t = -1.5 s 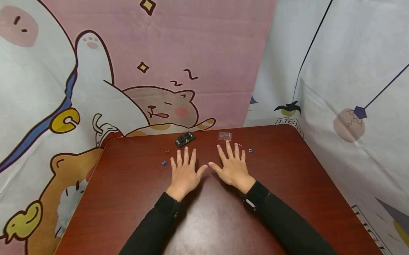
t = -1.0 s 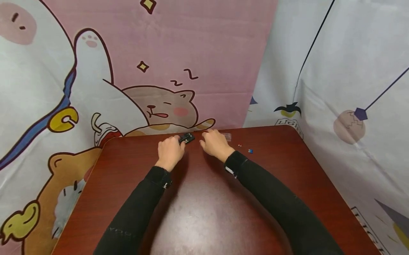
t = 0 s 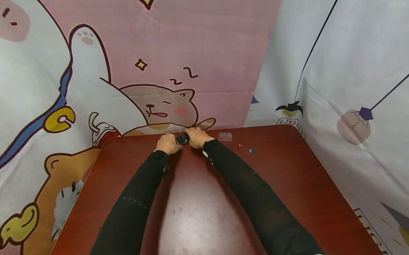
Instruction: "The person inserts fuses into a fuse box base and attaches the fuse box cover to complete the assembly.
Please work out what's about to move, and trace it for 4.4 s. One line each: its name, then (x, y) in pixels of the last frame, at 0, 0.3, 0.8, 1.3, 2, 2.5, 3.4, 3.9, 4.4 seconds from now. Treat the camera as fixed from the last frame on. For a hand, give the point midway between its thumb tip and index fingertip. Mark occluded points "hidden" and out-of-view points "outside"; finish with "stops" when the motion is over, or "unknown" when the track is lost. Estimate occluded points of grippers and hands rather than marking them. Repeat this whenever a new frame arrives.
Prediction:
black fuse box base: (183, 140) (183, 140) (191, 142) (210, 163) (211, 170) stops
left hand: (176, 145) (176, 146) (183, 145) (202, 166) (203, 172) stops
right hand: (186, 135) (188, 138) (196, 143) (216, 165) (216, 172) (217, 172) (242, 144) (242, 143) (232, 151)

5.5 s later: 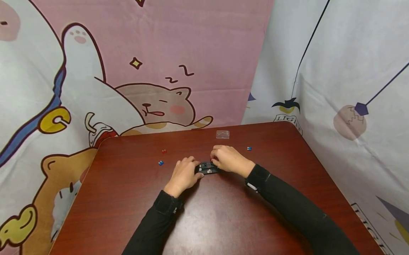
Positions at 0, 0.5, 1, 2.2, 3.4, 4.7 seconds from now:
right hand: (210, 162) (210, 163) (210, 163) (211, 163) (249, 145) (249, 149)

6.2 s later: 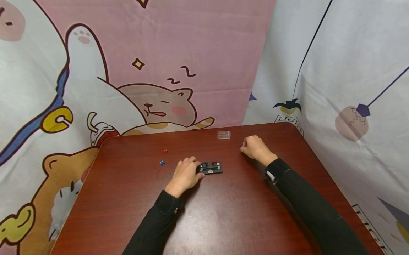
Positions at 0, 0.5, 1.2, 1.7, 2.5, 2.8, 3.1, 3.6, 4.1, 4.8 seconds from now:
small blue fuse: hidden (220, 157) hidden hidden hidden hidden (213, 167) stops
right hand: (243, 150) (221, 159) (214, 166) (214, 167) (214, 168) (214, 168) (214, 166) (216, 168) stops

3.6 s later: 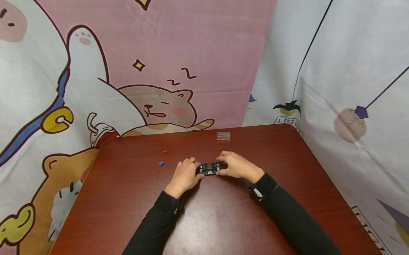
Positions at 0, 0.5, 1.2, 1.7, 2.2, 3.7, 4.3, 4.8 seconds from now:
left hand: (202, 172) (202, 172) (194, 169) (161, 167) (161, 167) (201, 164) stops

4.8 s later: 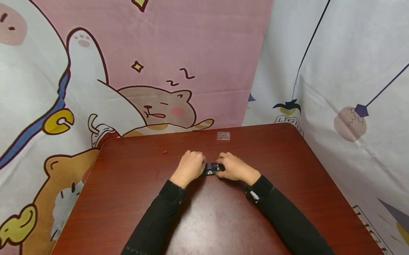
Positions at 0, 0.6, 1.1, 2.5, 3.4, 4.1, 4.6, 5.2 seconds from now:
small red fuse: (165, 152) (165, 152) (165, 152) hidden hidden (180, 154) (198, 159) hidden
left hand: (203, 165) (204, 165) (188, 159) (163, 155) (162, 156) (177, 155) (194, 161) (201, 166)

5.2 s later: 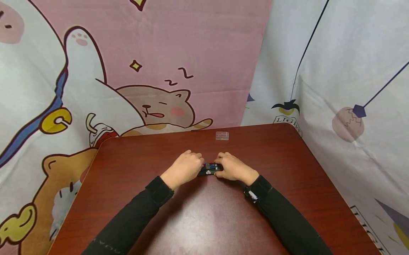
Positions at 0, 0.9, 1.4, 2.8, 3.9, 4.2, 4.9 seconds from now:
right hand: (213, 170) (213, 170) (214, 170) (214, 170) (214, 170) (214, 169) (225, 136)

